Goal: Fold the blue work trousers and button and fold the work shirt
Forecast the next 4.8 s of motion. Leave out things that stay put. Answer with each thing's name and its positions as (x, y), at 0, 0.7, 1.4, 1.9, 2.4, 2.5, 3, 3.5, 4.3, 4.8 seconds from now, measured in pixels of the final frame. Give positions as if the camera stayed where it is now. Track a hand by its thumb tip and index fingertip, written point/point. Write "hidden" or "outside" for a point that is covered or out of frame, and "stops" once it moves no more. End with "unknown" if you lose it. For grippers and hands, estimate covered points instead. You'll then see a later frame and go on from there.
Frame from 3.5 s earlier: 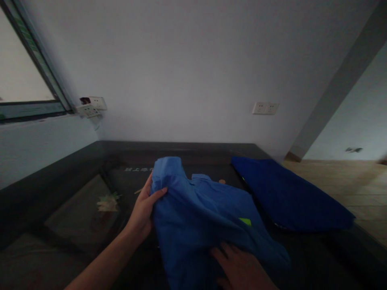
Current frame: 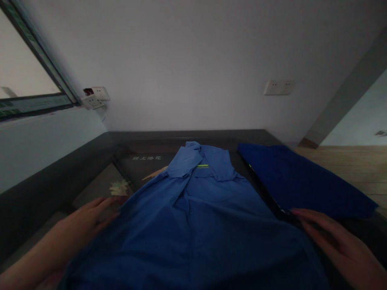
light blue work shirt with reflective stripe: (197, 222) (194, 212) (195, 215) (193, 226) (189, 225) (189, 225) (202, 219) (205, 221) (192, 233) (183, 233)
left hand: (117, 212)/(122, 202) (177, 188)/(180, 176) (170, 175)/(171, 166) (157, 188)/(162, 178) (98, 257)/(96, 240) (95, 257)/(102, 239) (114, 202)/(124, 202) (145, 161)/(147, 162) unknown
right hand: (305, 229)/(293, 216) (226, 175)/(222, 165) (264, 196)/(255, 186) (258, 198)/(253, 194) (243, 180)/(246, 173) (243, 182)/(241, 178) (279, 179)/(276, 174) (321, 258)/(310, 239) (276, 233)/(266, 227) (247, 248)/(245, 239)

